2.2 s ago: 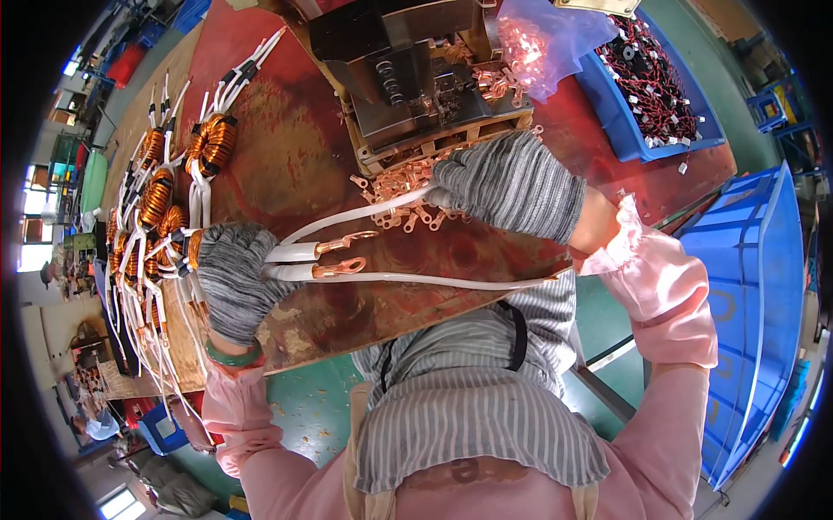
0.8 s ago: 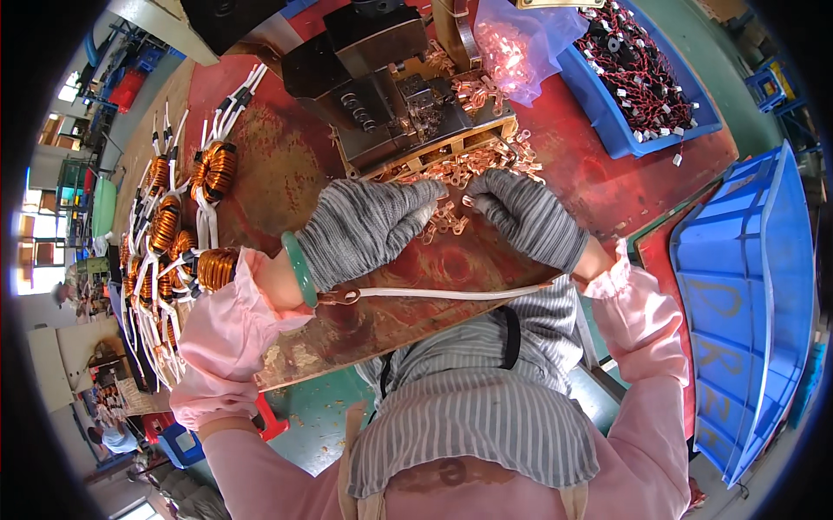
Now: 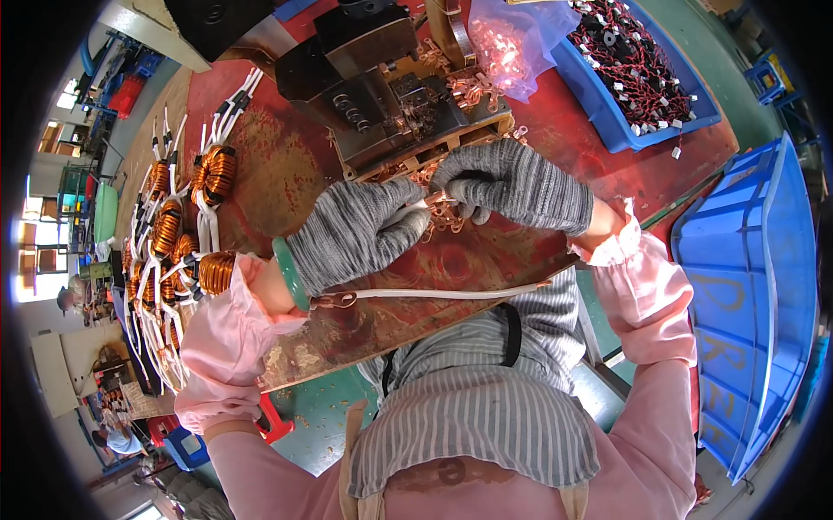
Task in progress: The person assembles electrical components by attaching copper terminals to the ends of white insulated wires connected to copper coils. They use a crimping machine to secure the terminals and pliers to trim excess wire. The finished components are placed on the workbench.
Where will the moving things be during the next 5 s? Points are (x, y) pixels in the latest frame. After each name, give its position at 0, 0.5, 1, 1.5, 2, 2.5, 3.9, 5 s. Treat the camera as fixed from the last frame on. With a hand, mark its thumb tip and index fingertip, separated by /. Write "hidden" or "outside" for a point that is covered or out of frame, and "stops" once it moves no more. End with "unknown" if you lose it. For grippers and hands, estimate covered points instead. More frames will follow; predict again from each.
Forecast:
copper ring terminal: (437, 199) (434, 206) (417, 188) (407, 143) (385, 134) (378, 129) (382, 139) (456, 191)
left hand: (417, 219)/(415, 203) (414, 228)/(421, 205) (342, 237)/(363, 202) (332, 182)/(350, 152) (324, 173)/(335, 153) (320, 176)/(328, 158) (325, 178)/(333, 157) (232, 306)/(218, 240)
right hand: (450, 190)/(436, 188) (446, 195)/(435, 194) (436, 175)/(424, 177) (425, 118)/(414, 105) (403, 109)/(397, 102) (403, 108)/(397, 101) (467, 59)/(470, 59) (508, 281)/(506, 260)

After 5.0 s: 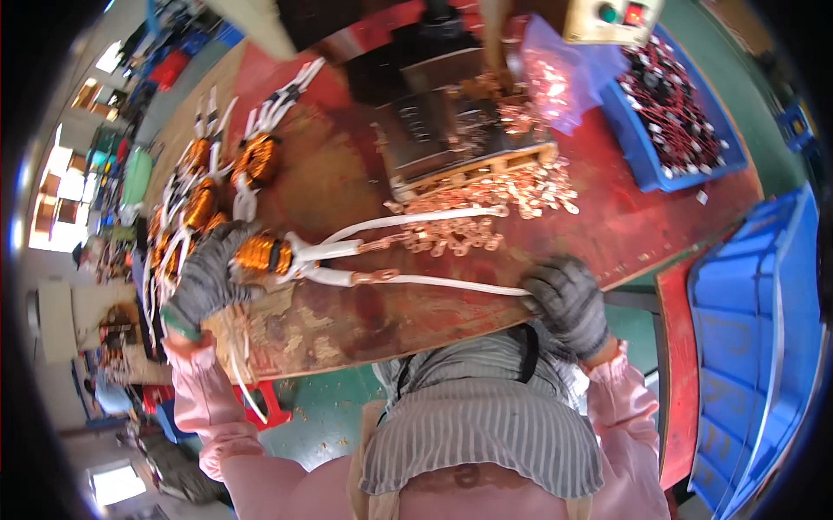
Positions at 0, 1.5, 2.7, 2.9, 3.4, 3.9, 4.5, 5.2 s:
copper coil with white insulated wires: (264, 255) (220, 286) stops
copper ring terminal: (495, 211) (373, 182) stops
metal hex key: hidden hidden (621, 206) (660, 101) (577, 11) outside (561, 5) hidden
left hand: (261, 287)/(259, 221) (323, 295)/(313, 266) (484, 249)/(487, 231) (483, 246)/(486, 230) (492, 253)/(492, 237) (507, 247)/(505, 222) (513, 15)/(483, 9) (490, 47)/(459, 4)
right hand: (534, 302)/(534, 282) (481, 267)/(488, 252) (599, 239)/(605, 241) (603, 102)/(594, 113) outside/(511, 6) outside/(506, 3) outside/(581, 6) outside

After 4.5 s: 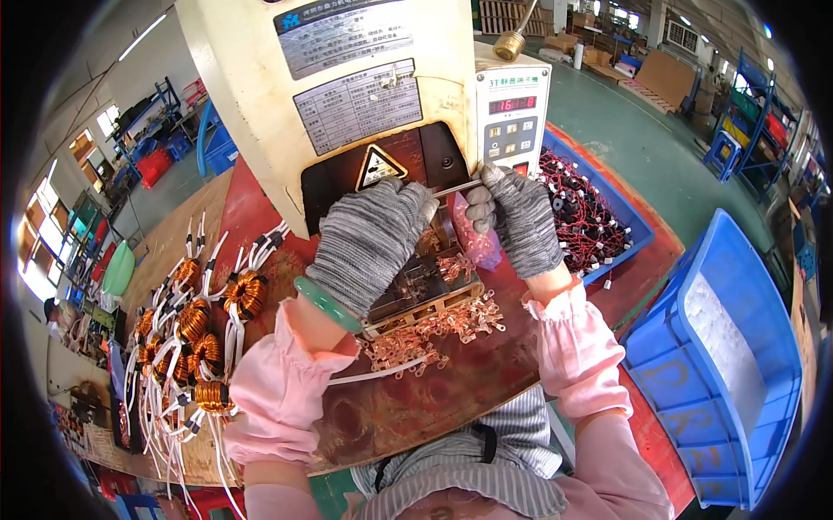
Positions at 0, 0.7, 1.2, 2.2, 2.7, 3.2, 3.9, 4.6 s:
metal hex key: (458, 187) hidden hidden hidden hidden (422, 207) (511, 313) (490, 311)
left hand: (427, 205)/(410, 199) (416, 224)/(396, 192) (370, 317)/(367, 296) (385, 220)/(403, 216) (384, 216)/(401, 217) (372, 215)/(398, 204) (431, 396)/(427, 370) (402, 355)/(406, 331)
right hand: (485, 170)/(475, 179) (357, 203)/(367, 187) (422, 278)/(415, 263) (448, 264)/(421, 247) (427, 269)/(417, 258) (468, 195)/(464, 197) (516, 331)/(527, 327) (463, 355)/(452, 342)

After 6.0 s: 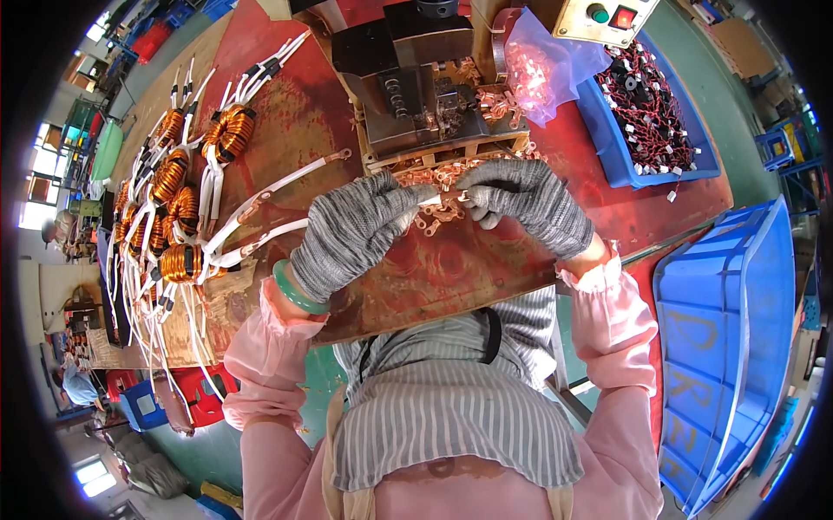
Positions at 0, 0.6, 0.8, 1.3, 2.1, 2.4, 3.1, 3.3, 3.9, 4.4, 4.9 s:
copper coil with white insulated wires: (181, 264) (182, 261) (180, 262) (191, 247) (202, 236) (200, 236) (203, 234) (203, 229) (202, 235) (203, 236) (208, 232)
copper ring terminal: (338, 156) (340, 155) (335, 150) (334, 121) hidden hidden hidden hidden hidden hidden (347, 113)
copper ring terminal: (462, 198) (452, 200) (446, 177) (431, 127) (422, 114) (423, 116) (421, 118) (426, 116) (425, 116) (427, 115) (446, 184)
left hand: (400, 222)/(423, 193) (389, 219)/(411, 193) (361, 196)/(380, 176) (349, 157)/(378, 132) (341, 144)/(352, 128) (342, 143)/(352, 127) (346, 143)/(354, 127) (341, 146)/(356, 125) (345, 144)/(354, 128) (348, 144)/(357, 127) (385, 206)/(400, 178)
right hand: (480, 191)/(464, 185) (471, 194)/(457, 187) (462, 173)/(448, 167) (453, 119)/(447, 112) (433, 107)/(427, 99) (435, 109)/(431, 101) (410, 19)/outside (427, 30)/outside (515, 103)/(523, 98) (524, 104)/(528, 101) (465, 175)/(459, 171)

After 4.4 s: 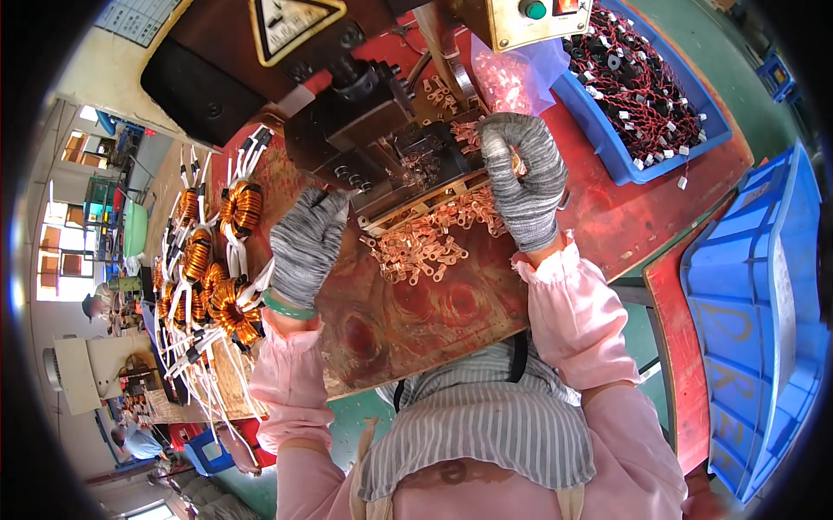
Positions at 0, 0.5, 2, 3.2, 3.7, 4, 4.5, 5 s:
copper coil with white insulated wires: (237, 309) (239, 310) (230, 318) (212, 349) (218, 354) (219, 357) (334, 336) (298, 293)
copper ring terminal: hidden (327, 188) (319, 190) (331, 225) (344, 230) (356, 242) (598, 333) (559, 374)
copper ring terminal: (409, 164) (437, 233) (456, 260) hidden hidden hidden hidden hidden
left hand: (340, 211)/(345, 193) (385, 265)/(392, 238) (438, 283)/(437, 268) (265, 320)/(250, 306) (268, 321)/(256, 309) (276, 329)/(261, 314) (406, 360)/(399, 335) (368, 335)/(373, 321)
right hand: (491, 136)/(494, 131) (453, 222)/(448, 216) (462, 265)/(465, 266) (480, 274)/(474, 275) (494, 294)/(490, 292) (506, 308)/(508, 300) (667, 293)/(659, 290) (601, 347)/(602, 336)

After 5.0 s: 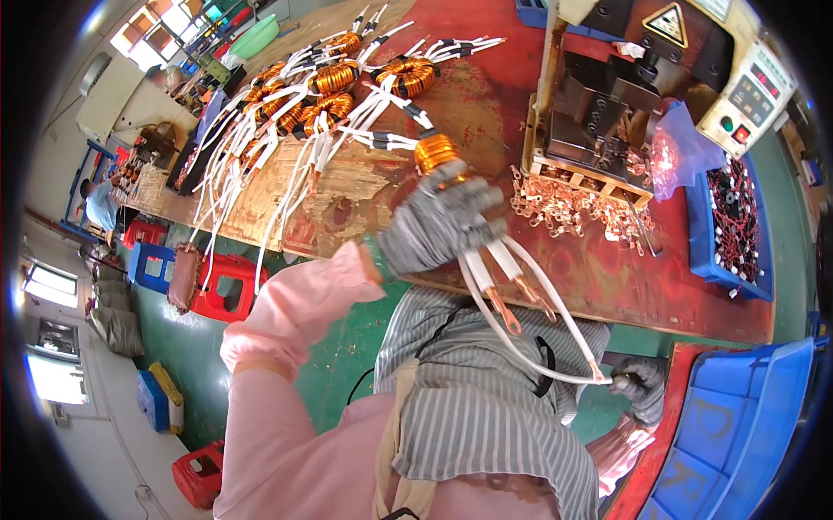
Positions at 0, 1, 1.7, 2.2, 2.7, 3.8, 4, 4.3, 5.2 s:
copper coil with white insulated wires: (439, 159) (396, 150) (436, 221) (430, 160) (434, 159) (413, 124) (412, 124) (416, 122) (423, 113)
copper ring terminal: (596, 370) (496, 340) hidden hidden hidden hidden hidden hidden hidden
left hand: (471, 234)/(498, 222) (393, 191)/(365, 118) (410, 140)/(498, 99) (407, 145)/(428, 112) (460, 187)/(493, 148) (520, 175)/(527, 165) (542, 193)/(558, 181) (547, 207)/(567, 198) (577, 186)/(573, 188)
right hand: (620, 380)/(621, 375) (426, 258)/(437, 238) (543, 297)/(591, 178) (548, 243)/(539, 223) (540, 218)/(542, 221) (583, 231)/(589, 221) (575, 232)/(582, 222) (575, 230)/(579, 220) (579, 224)/(584, 218)

